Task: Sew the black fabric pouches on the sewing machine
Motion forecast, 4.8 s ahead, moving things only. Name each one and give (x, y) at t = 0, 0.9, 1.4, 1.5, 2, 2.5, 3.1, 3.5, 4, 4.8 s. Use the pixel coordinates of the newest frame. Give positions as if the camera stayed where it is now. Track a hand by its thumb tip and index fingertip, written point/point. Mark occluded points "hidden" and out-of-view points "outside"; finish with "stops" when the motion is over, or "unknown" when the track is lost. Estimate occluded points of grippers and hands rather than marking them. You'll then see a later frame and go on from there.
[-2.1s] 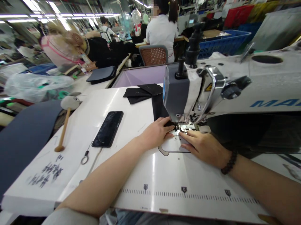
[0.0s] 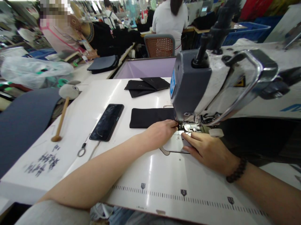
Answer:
black fabric pouch: (154, 117) (164, 128) (168, 130) (171, 129) (171, 125) (170, 123) (170, 122) (170, 118) (166, 109) (154, 118)
left hand: (174, 132)/(177, 130) (146, 127)/(149, 110) (176, 146)/(178, 138) (177, 143)/(178, 136) (176, 139)/(179, 133) (177, 139)/(178, 133) (177, 143)/(178, 143) (178, 141)/(179, 139) (177, 133)/(178, 130) (179, 139)/(174, 135)
right hand: (185, 146)/(182, 136) (186, 146)/(183, 138) (188, 148)/(183, 142) (188, 148)/(183, 142) (187, 146)/(183, 139) (187, 145)/(182, 139) (186, 150)/(183, 145) (185, 149)/(182, 143) (184, 142)/(180, 135) (184, 143)/(181, 134)

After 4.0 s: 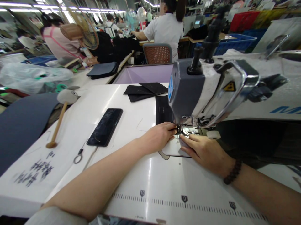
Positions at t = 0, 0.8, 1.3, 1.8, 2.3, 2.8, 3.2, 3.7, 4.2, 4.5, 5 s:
black fabric pouch: (165, 112) (153, 122) (153, 143) (153, 139) (152, 128) (151, 123) (153, 123) (146, 104) stops
left hand: (176, 136)/(177, 134) (178, 143)/(173, 138) (176, 163)/(173, 161) (174, 159)/(174, 157) (172, 143)/(173, 141) (174, 133)/(175, 132) (174, 137)/(174, 135) (164, 125)/(164, 114) (175, 179)/(181, 174) (173, 177)/(180, 171) (174, 176)/(179, 172)
right hand: (183, 146)/(179, 138) (184, 146)/(180, 138) (187, 153)/(183, 146) (186, 160)/(184, 154) (184, 151)/(183, 144) (184, 151)/(182, 144) (185, 153)/(182, 143) (185, 156)/(179, 147) (268, 158)/(266, 150) (272, 159)/(266, 146) (300, 166)/(281, 156)

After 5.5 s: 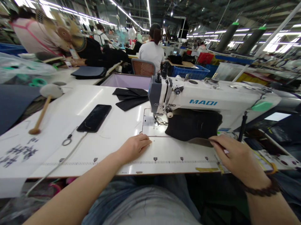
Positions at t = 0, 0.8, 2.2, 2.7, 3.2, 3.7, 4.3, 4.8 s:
black and olive fabric pouch: (193, 126) (181, 174) (138, 146) (143, 142) (142, 141) stops
left hand: (149, 143)/(153, 143) (139, 171)/(142, 174) (111, 160)/(121, 152) (120, 141)/(119, 128) (119, 139)/(123, 136) (119, 140)/(123, 136) (118, 141)/(122, 136) (118, 138)/(122, 136)
right hand: (213, 143)/(209, 140) (221, 161)/(213, 162) (162, 151)/(158, 150) (161, 145)/(159, 138) (158, 143)/(157, 141) stops

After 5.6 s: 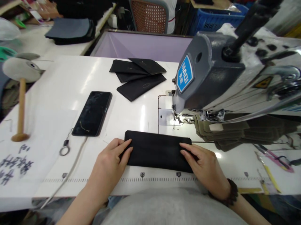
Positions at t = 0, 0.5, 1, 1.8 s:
left hand: (131, 147)/(133, 141) (132, 147)/(133, 140) (133, 145)/(132, 141) (165, 158)/(159, 141)
right hand: (185, 151)/(180, 145) (188, 149)/(184, 144) (186, 151)/(183, 144) (166, 167)/(165, 147)

